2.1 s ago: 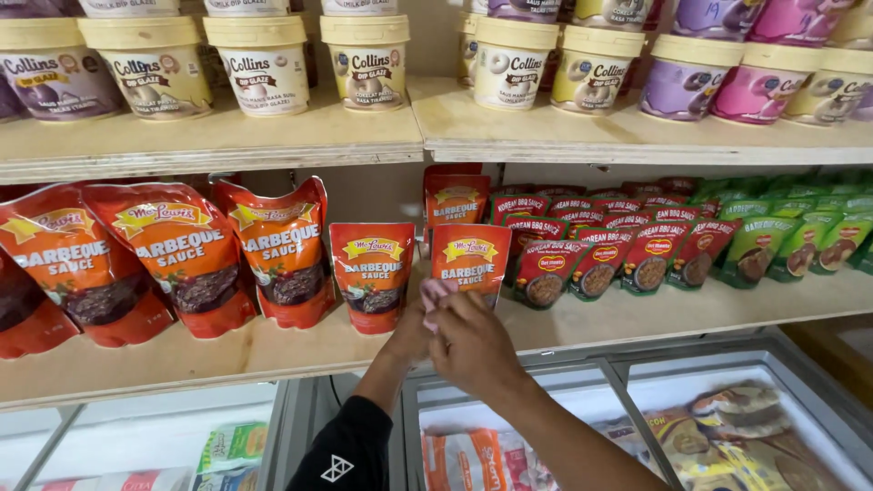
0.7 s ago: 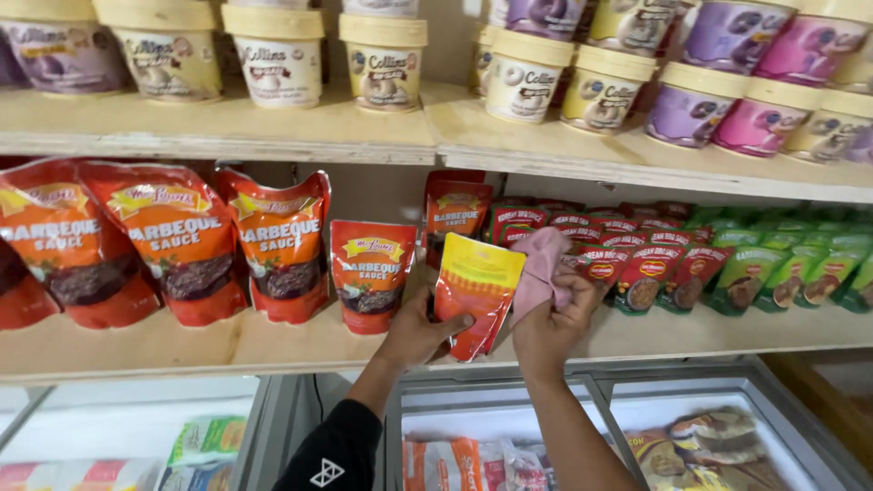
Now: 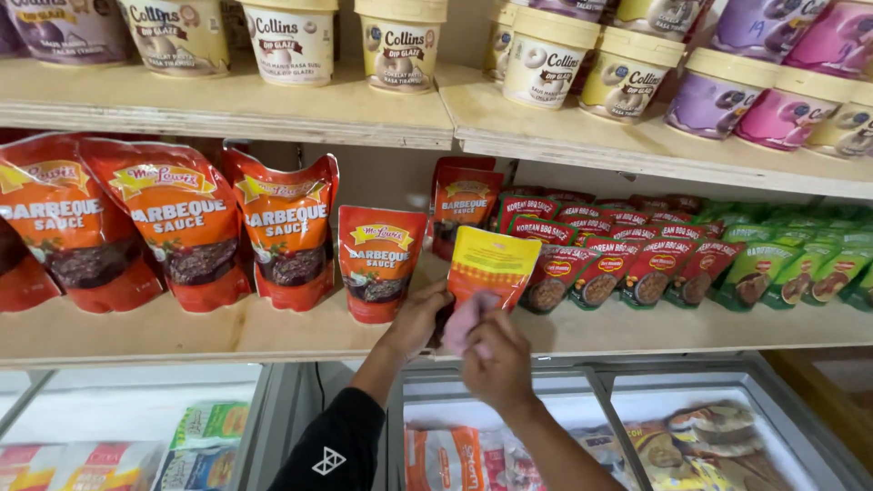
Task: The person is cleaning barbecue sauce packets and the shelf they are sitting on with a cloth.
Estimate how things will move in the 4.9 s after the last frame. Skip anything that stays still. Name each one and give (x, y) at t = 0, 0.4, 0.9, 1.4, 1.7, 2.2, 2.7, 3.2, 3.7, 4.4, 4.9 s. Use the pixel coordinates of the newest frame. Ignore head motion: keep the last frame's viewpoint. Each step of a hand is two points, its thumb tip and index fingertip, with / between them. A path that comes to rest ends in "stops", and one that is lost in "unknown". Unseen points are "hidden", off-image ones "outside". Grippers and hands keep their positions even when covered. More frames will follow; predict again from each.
pink cloth: (468, 321) (477, 337) (454, 345) (460, 338) (465, 332) (456, 330) (457, 331) (454, 340) (455, 341) (447, 329) (455, 347)
small orange barbecue sauce packet: (486, 281) (491, 280) (499, 269) (498, 281) (447, 247) (408, 237) (380, 213) (387, 207) stops
small orange barbecue sauce packet: (465, 205) (465, 205) (465, 205) (465, 205) (465, 205) (465, 205) (465, 205) (465, 205) (462, 209) (507, 256) (480, 262)
left hand: (446, 298)/(464, 289) (460, 300)/(470, 294) (459, 321)/(466, 298) (457, 322)/(476, 323) (467, 338)/(476, 339) (459, 334)/(473, 334) (458, 335)/(467, 327) (461, 332)/(469, 329) (459, 330)/(472, 323) (472, 301)/(446, 278) (467, 299)/(466, 300)
right hand: (475, 345)/(473, 338) (480, 351)/(483, 342) (450, 301)/(498, 279) (502, 261)/(513, 259) (455, 223)/(453, 222) (423, 273)/(422, 259) (408, 267)/(398, 247) (411, 264)/(402, 252) (465, 211)/(479, 192) (515, 214)/(507, 211) (446, 358)/(469, 331)

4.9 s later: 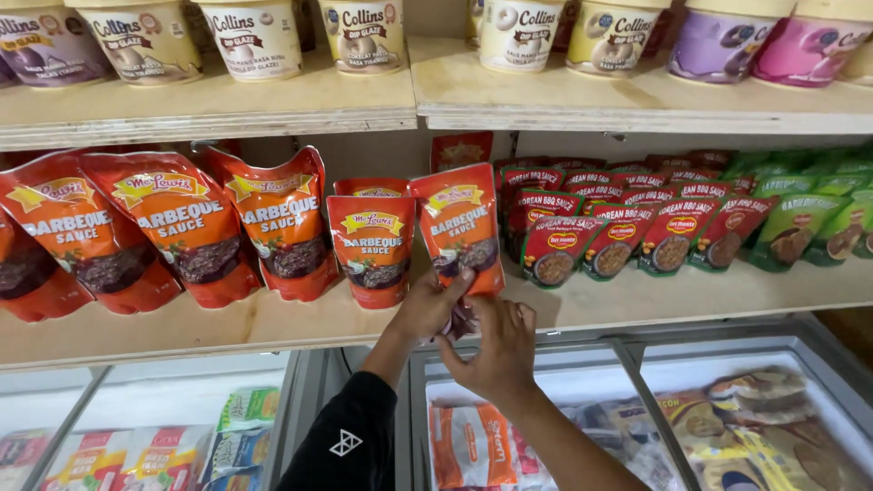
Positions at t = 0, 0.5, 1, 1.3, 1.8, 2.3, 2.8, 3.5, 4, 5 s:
pink cloth: (460, 322) (467, 335) (431, 242) (454, 303) (404, 318) (503, 216) (490, 287) hidden hidden (449, 289)
small orange barbecue sauce packet: (458, 232) (464, 235) (479, 247) (464, 243) (468, 255) (456, 256) (462, 246) (505, 288) (486, 245) (443, 199)
left hand: (470, 273)/(472, 275) (467, 279)/(464, 262) (472, 300)/(469, 268) (477, 309)/(479, 276) (479, 305)/(477, 272) (471, 284)/(477, 285) (454, 258)/(468, 269) (484, 274)/(493, 268) (471, 287)/(450, 271) (462, 294)/(449, 276)
right hand: (450, 333)/(470, 305) (514, 324)/(502, 317) (453, 269)/(459, 233) (482, 304)/(481, 277) (443, 326)/(421, 309) (504, 267)/(489, 236) (492, 308)/(496, 280) (508, 287)/(500, 273) (512, 230)/(509, 232) (464, 204)/(464, 200)

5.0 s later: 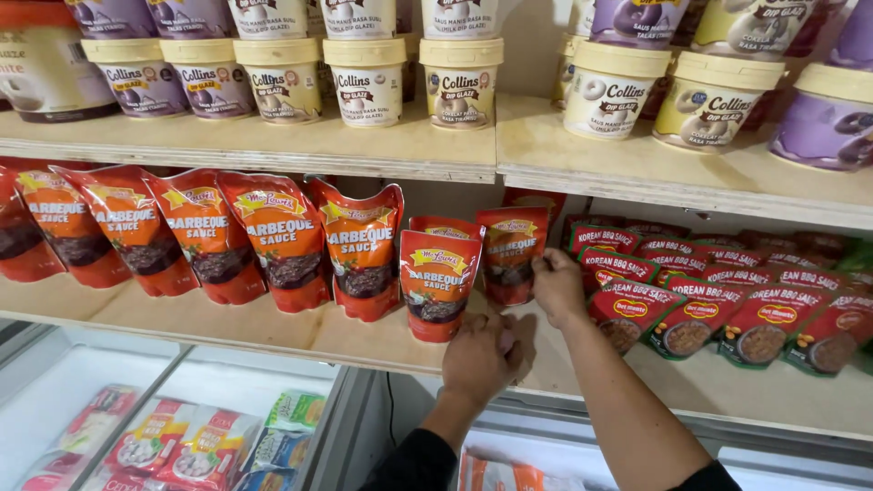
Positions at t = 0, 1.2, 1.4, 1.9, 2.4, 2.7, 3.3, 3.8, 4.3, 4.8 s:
pink cloth: (506, 340) (508, 340) (508, 340) (509, 340) (507, 343) (508, 344) (508, 341) (561, 268) (546, 235) (537, 348)
small orange barbecue sauce packet: (511, 254) (454, 214) (454, 214) (451, 213) stops
small orange barbecue sauce packet: (535, 203) (535, 203) (535, 203) (535, 203) (535, 203) (528, 224) (545, 274) (612, 330) (691, 351) (717, 364)
left hand: (518, 347)/(508, 326) (518, 345)/(503, 332) (521, 347)/(506, 331) (522, 345)/(506, 330) (522, 347)/(506, 331) (521, 347)/(506, 329) (513, 355)/(505, 324) (538, 276)/(549, 260) (551, 255)/(556, 236) (538, 347)/(525, 331)
right hand: (533, 256)/(533, 252) (480, 276)/(478, 268) (479, 276)/(477, 267) (478, 279)/(474, 273) (482, 277)/(480, 272) (508, 257)/(554, 237) (530, 309)/(546, 294) (528, 340)/(535, 315) (524, 339)/(530, 316) (543, 327)/(531, 309)

